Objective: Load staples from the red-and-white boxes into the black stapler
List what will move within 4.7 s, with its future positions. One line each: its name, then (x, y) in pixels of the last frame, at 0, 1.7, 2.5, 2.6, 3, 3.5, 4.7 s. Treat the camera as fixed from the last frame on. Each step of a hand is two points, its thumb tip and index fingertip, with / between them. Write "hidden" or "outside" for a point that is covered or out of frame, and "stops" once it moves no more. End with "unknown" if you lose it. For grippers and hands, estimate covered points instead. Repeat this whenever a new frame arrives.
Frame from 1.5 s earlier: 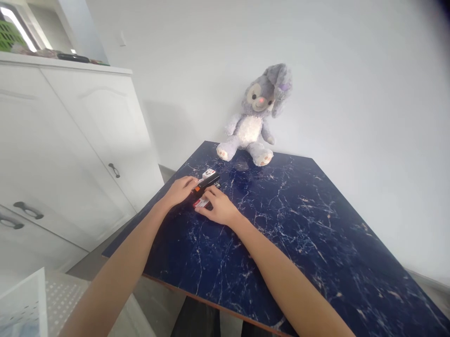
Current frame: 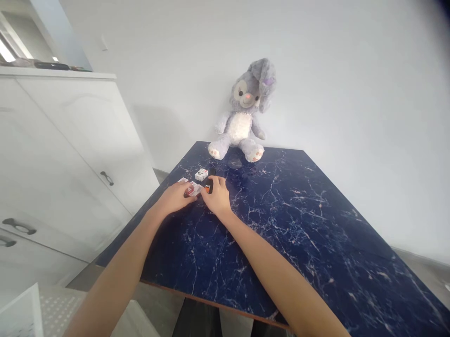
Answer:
black stapler with orange button: (210, 185) (206, 183) (202, 183) (202, 182) (202, 185) (225, 203) (242, 208)
red-and-white staple box: (195, 189) (196, 189) hidden hidden hidden hidden (255, 231)
small white printed box: (201, 174) (201, 174) hidden hidden hidden (219, 194) (225, 191)
right hand: (205, 189)/(208, 179) (201, 193)/(204, 179) (199, 197)/(204, 177) (199, 196)/(205, 176) (198, 198)/(207, 176) (227, 211)/(232, 186) (241, 210)/(240, 201)

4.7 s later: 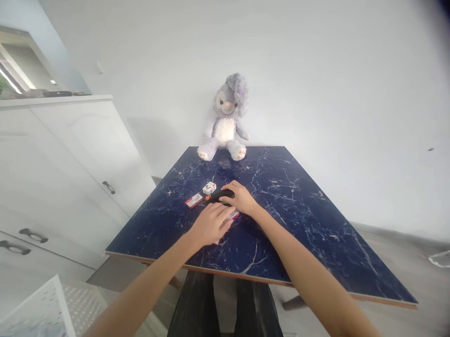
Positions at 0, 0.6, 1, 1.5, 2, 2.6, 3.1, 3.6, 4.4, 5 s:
black stapler with orange button: (219, 196) (226, 199) (226, 197) (227, 196) (228, 198) (228, 197) stops
red-and-white staple box: (233, 214) (231, 215) (231, 215) (231, 215) (231, 215) (232, 215) (233, 207) (233, 212) (236, 223) (242, 219)
red-and-white staple box: (212, 223) (212, 223) (212, 223) (212, 223) (212, 223) (212, 223) (212, 223) (212, 223) (222, 224) (224, 206)
left hand: (228, 219)/(233, 208) (209, 197)/(213, 193) (215, 201)/(219, 196) (214, 200)/(219, 200) (214, 200)/(217, 200) (218, 195)/(219, 197) (222, 202)/(232, 199) (215, 196)/(220, 194) (214, 230)/(221, 227) (221, 203)/(225, 203)
right hand: (221, 198)/(220, 191) (231, 203)/(229, 195) (241, 205)/(247, 209) (242, 207)/(243, 203) (251, 206)/(251, 205) (237, 223)/(238, 214) (238, 216)/(239, 205) (240, 220)/(238, 211) (230, 230)/(227, 219) (231, 216)/(230, 201)

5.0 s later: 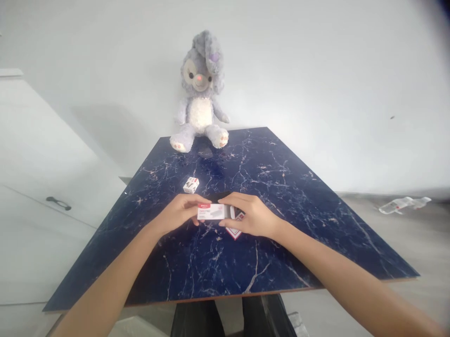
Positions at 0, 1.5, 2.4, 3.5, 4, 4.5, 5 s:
red-and-white staple box: (212, 212) (212, 200) (216, 200) (215, 194) (217, 199) (217, 206) (216, 226)
left hand: (207, 207)/(212, 205) (200, 195)/(208, 192) (206, 199)/(210, 193) (207, 200)/(206, 192) (213, 208)/(210, 193) (219, 214)/(218, 190) (218, 223)/(222, 211)
right hand: (223, 224)/(219, 204) (236, 201)/(230, 203) (236, 197)/(232, 201) (234, 192)/(232, 188) (234, 192)/(229, 187) (231, 200)/(224, 195) (242, 184)/(246, 183)

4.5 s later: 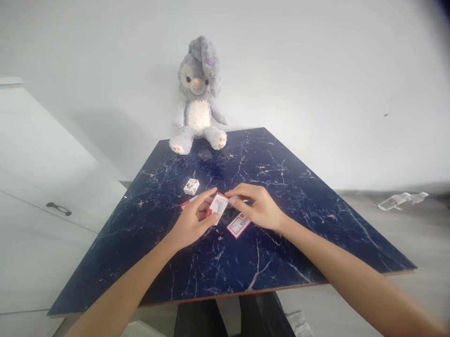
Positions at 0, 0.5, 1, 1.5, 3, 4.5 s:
black stapler with orange button: (223, 209) (223, 209) (215, 201) (215, 201) (214, 203) (230, 198)
red-and-white staple box: (217, 207) (217, 228) (216, 228) (216, 228) (216, 228) (221, 233)
left hand: (220, 215)/(218, 192) (219, 224)/(222, 212) (208, 207)/(210, 196) (209, 208)/(211, 197) (200, 216)/(205, 194) (222, 228)/(224, 208)
right hand: (231, 201)/(224, 196) (241, 185)/(245, 184) (240, 204)/(242, 202) (240, 205)/(242, 203) (243, 201)/(242, 201) (244, 192)/(237, 187)

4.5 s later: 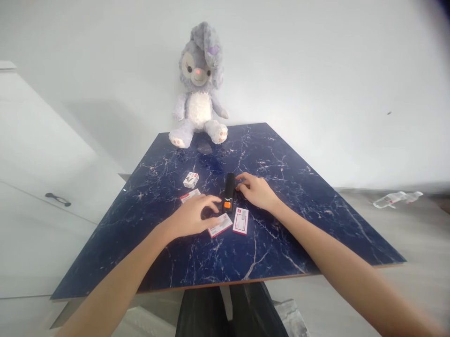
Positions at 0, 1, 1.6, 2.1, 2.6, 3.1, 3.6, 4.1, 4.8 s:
red-and-white staple box: (240, 221) (225, 195) hidden hidden hidden hidden hidden hidden hidden
red-and-white staple box: (220, 225) (203, 211) (209, 205) (215, 211) (215, 211) (215, 211) (215, 211) (215, 211) hidden
red-and-white staple box: (190, 196) (190, 196) (190, 196) (188, 191) (196, 198) (216, 203) stops
small white printed box: (191, 180) (191, 180) (191, 180) (191, 180) (191, 180) (191, 180) (194, 176) (207, 181) (214, 188)
left hand: (221, 221)/(223, 201) (211, 222)/(207, 209) (215, 217)/(212, 205) (192, 191)/(193, 187) (200, 205)/(202, 190) (217, 217)/(217, 186) (202, 191)/(203, 174) (203, 195)/(210, 185) (217, 220)/(210, 179)
right hand: (243, 186)/(236, 182) (229, 208)/(227, 197) (227, 185)/(230, 180) (225, 188)/(224, 186) (224, 188)/(225, 188) stops

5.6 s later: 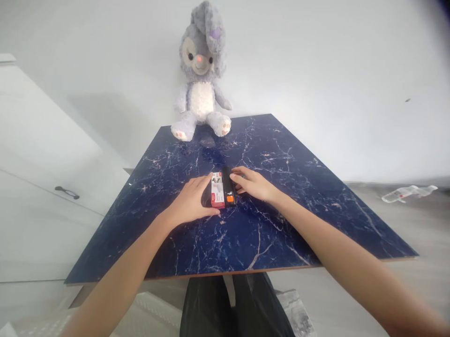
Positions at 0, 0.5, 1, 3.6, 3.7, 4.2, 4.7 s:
black stapler with orange button: (228, 187) (228, 188) (231, 190) (302, 155) stops
red-and-white staple box: (217, 196) (217, 197) (217, 197) (290, 160) stops
small white printed box: (217, 179) (217, 181) (221, 180) (282, 151) stops
left hand: (219, 214)/(214, 173) (220, 212)/(214, 173) (217, 210)/(215, 176) (215, 185)/(217, 175) stops
right hand: (232, 178)/(229, 173) (237, 194)/(227, 166) (239, 196)/(230, 178) unknown

